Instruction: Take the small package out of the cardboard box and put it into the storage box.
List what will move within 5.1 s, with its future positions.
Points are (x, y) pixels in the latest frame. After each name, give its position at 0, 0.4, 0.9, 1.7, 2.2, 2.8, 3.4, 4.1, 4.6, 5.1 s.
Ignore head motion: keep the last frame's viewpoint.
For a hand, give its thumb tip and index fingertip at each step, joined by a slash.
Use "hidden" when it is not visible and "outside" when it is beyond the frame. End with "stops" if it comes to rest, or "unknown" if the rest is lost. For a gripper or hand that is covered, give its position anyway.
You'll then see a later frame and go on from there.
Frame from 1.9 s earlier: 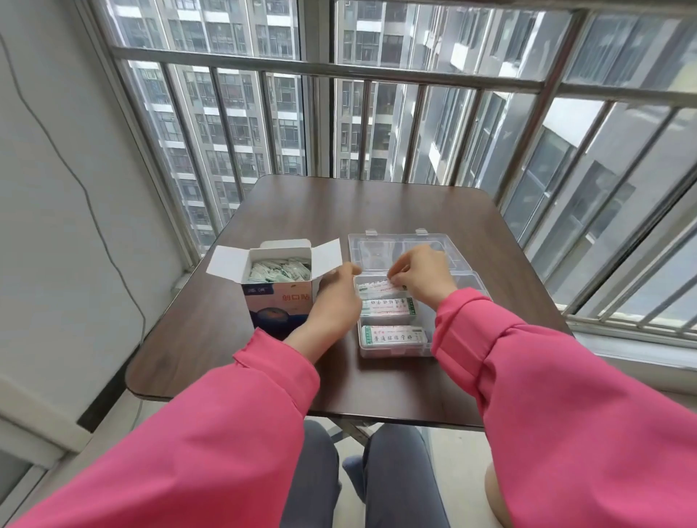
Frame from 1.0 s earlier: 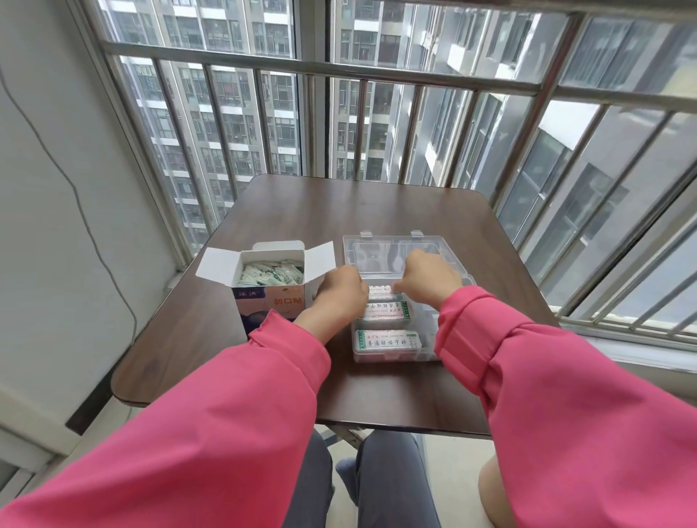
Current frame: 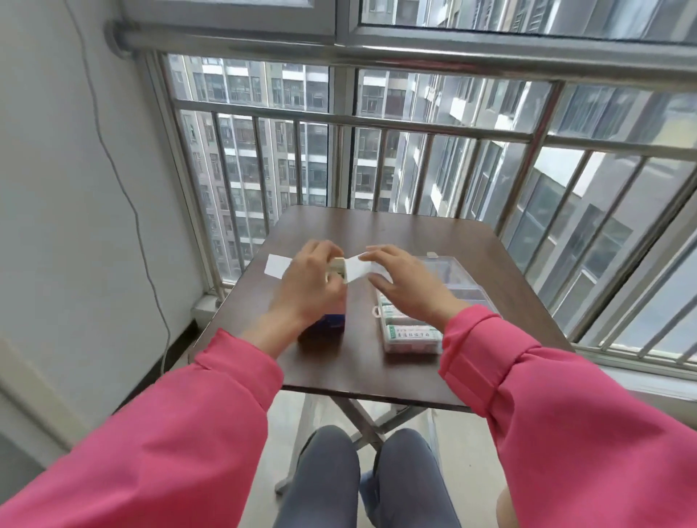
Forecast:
open pink and blue cardboard box: (325, 305) (325, 299) (326, 305) (323, 303) (322, 301) (307, 291) stops
small bunch of bandage packets: hidden hidden hidden hidden (335, 260) (379, 256) (394, 252) (384, 259) (385, 258) (397, 267)
white and green bandage packet: hidden hidden hidden hidden hidden hidden (423, 277) (400, 299) (406, 294) (406, 294)
left hand: (331, 270)/(338, 254) (304, 301)/(311, 255) (304, 315)/(314, 269) (307, 311)/(313, 270) (298, 296)/(310, 253) (366, 235)/(377, 254) (383, 252)/(392, 256) (375, 259)/(384, 263) (385, 264)/(386, 260) (387, 268)/(395, 269)
right hand: (371, 273)/(360, 257) (346, 271)/(346, 272) (329, 290)/(337, 284) (326, 279)/(323, 282) (360, 247)/(360, 249) (396, 253)/(398, 251) (443, 276)/(439, 275) (414, 292)/(407, 291) (406, 253)/(404, 260) (440, 256)/(438, 264)

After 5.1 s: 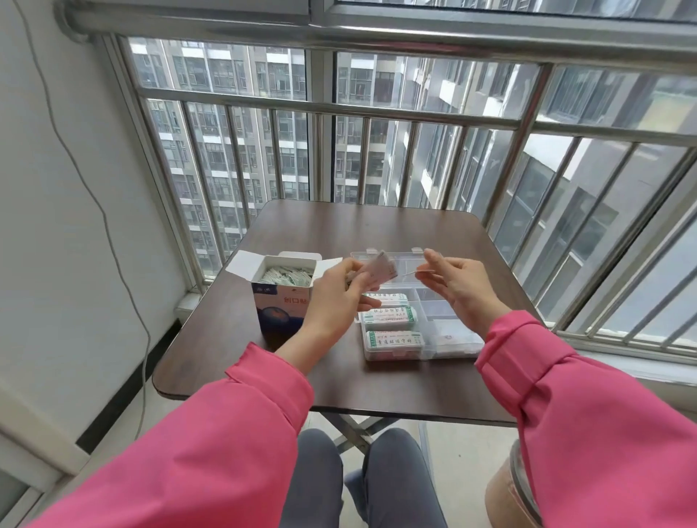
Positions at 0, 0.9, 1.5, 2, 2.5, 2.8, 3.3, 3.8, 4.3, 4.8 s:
small bunch of bandage packets: (375, 271) (366, 278) (383, 281) (376, 277) (365, 276) (358, 274) (373, 275) (354, 271) (361, 274) (377, 270)
white and green bandage packet: (426, 269) (380, 299) hidden hidden hidden hidden hidden hidden hidden hidden
white and green bandage packet: hidden hidden hidden (395, 293) (396, 289) (380, 297) (387, 298) (387, 298) hidden hidden
white and green bandage packet: hidden hidden hidden hidden hidden hidden hidden (391, 283) (379, 297) (393, 299)
left hand: (364, 273)/(373, 274) (345, 287)/(357, 284) (382, 280)/(390, 282) (383, 288)/(382, 282) (350, 293)/(361, 280) (348, 288)/(354, 279) (363, 279)/(373, 278) (341, 278)/(351, 277) (352, 280)/(359, 281) (374, 277)/(382, 278)
right hand: (422, 257)/(420, 265) (395, 293)/(390, 288) (395, 285)/(396, 280) (404, 290)/(406, 277) (416, 286)/(411, 276) (393, 291)/(392, 289) (390, 264)/(386, 275) (408, 282)/(405, 278) (392, 295)/(388, 289) (396, 276)/(395, 267)

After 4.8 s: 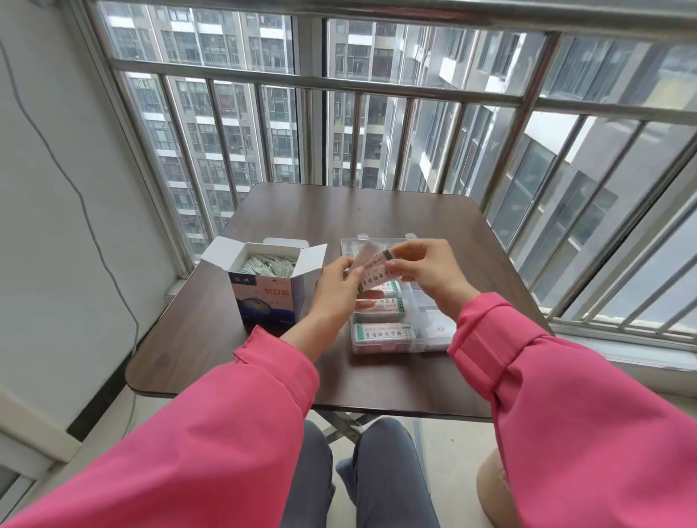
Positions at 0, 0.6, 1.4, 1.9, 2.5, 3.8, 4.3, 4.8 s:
open pink and blue cardboard box: (265, 287) (265, 287) (265, 287) (265, 287) (265, 287) (265, 300) (260, 300) (259, 301)
small bunch of bandage packets: (365, 259) (343, 260) (375, 267) (377, 284) stops
white and green bandage packet: (376, 273) (375, 279) (381, 287) hidden hidden hidden hidden hidden
left hand: (362, 266)/(371, 267) (335, 262)/(342, 268) (369, 267)/(378, 264) (359, 276)/(364, 271) (361, 278)/(357, 264) (248, 329)/(245, 265) (244, 321)/(248, 266) (247, 322)/(248, 267)
right hand: (385, 265)/(384, 256) (390, 265)/(392, 264) (382, 265)/(379, 266) (387, 283)/(388, 277) (386, 259)/(392, 270) (262, 309)/(266, 299) (255, 305)/(255, 297) (267, 312)/(266, 295)

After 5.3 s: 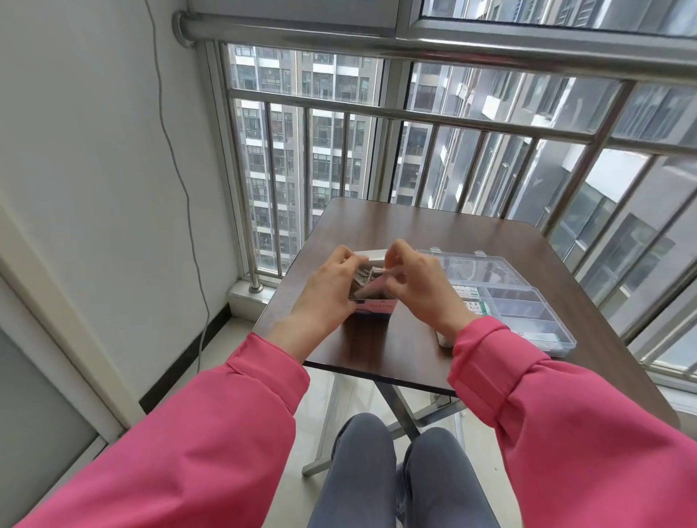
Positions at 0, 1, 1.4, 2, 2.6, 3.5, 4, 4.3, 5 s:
small bunch of bandage packets: (372, 286) (443, 259) (457, 267) (442, 273) (446, 274) (461, 272) (449, 259) (451, 262) (466, 269)
white and green bandage packet: hidden hidden (486, 268) (465, 277) (451, 288) (457, 290) (461, 291) hidden hidden
left hand: (354, 299)/(368, 256) (432, 260)/(445, 263) (446, 268)/(458, 278) (429, 270)/(430, 279) (434, 271)/(436, 279) (463, 278)/(462, 278) (443, 259)/(442, 266) (442, 262)/(441, 270) (457, 269)/(456, 275)
right hand: (395, 276)/(391, 267) (451, 264)/(454, 255) (494, 276)/(502, 273) (470, 282)/(469, 273) (461, 290)/(457, 285) (475, 279)/(480, 266) (480, 270)/(490, 273) (459, 282)/(473, 283) (485, 253)/(476, 269)

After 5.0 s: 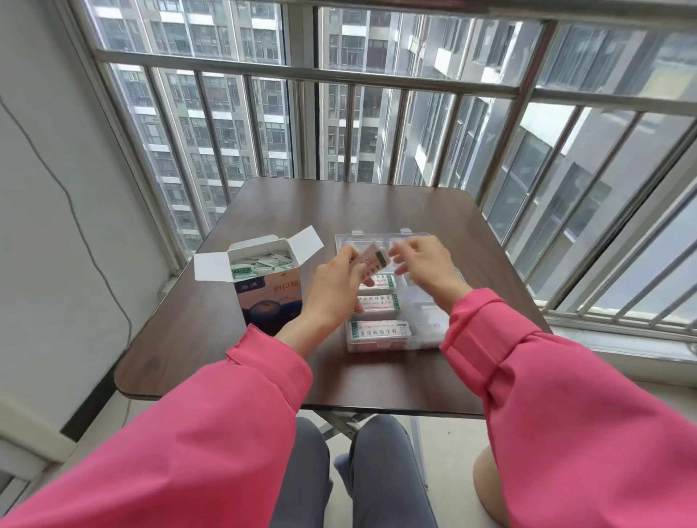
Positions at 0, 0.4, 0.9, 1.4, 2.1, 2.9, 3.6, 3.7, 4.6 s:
small bunch of bandage packets: (371, 260) (369, 265) (358, 263) (351, 265) (357, 272) (375, 273) (377, 267) (376, 267) (369, 283)
white and green bandage packet: hidden (378, 287) (379, 284) (380, 295) (370, 303) stops
left hand: (361, 262)/(361, 269) (369, 267)/(370, 269) (369, 278)/(366, 276) (338, 264)/(343, 279) (343, 272)/(346, 286) (366, 275)/(374, 282) (363, 263)/(362, 262) (365, 261)/(365, 258) (352, 275)/(346, 269)
right hand: (394, 239)/(388, 257) (384, 275)/(389, 269) (388, 276)/(401, 273) (396, 286)/(398, 283) (377, 294)/(388, 291) (384, 272)/(385, 270) (392, 267)/(391, 258) (393, 267)/(389, 257) (390, 282)/(384, 279)

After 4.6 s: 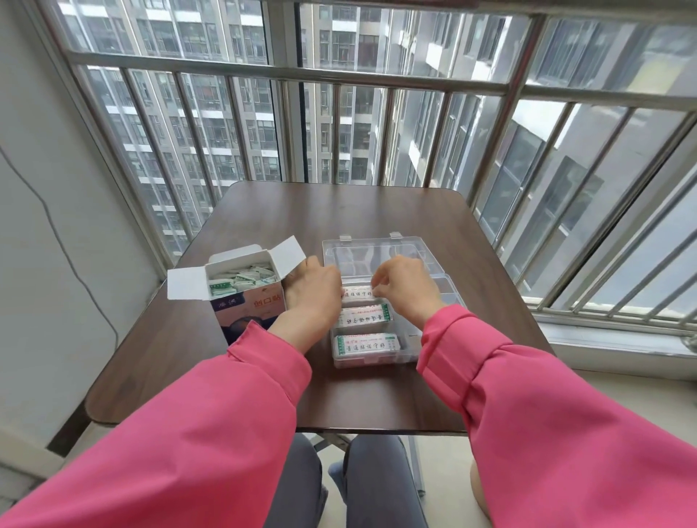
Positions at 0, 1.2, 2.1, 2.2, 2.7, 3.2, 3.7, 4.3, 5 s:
open pink and blue cardboard box: (246, 297) (246, 297) (258, 325) (258, 323) (261, 321) (257, 320) (263, 314) (257, 303) (257, 303)
small bunch of bandage packets: (357, 293) hidden hidden hidden hidden hidden hidden (335, 310) hidden
small bunch of bandage packets: hidden hidden hidden hidden (265, 306) (264, 296) (268, 297) (308, 273) (383, 300)
left hand: (338, 285)/(332, 278) (257, 314)/(224, 242) (229, 354)/(242, 287) (229, 349)/(243, 286) (224, 339)/(245, 281) (239, 342)/(258, 286) (242, 334)/(246, 291) (293, 253)/(296, 236) (384, 294)/(396, 307)
right hand: (378, 291)/(372, 289) (286, 293)/(279, 256) (276, 303)/(275, 295) (279, 300)/(274, 293) (271, 294)/(271, 285) (275, 289)/(272, 281) (290, 274)/(279, 274) (327, 262)/(321, 257) (387, 300)/(396, 283)

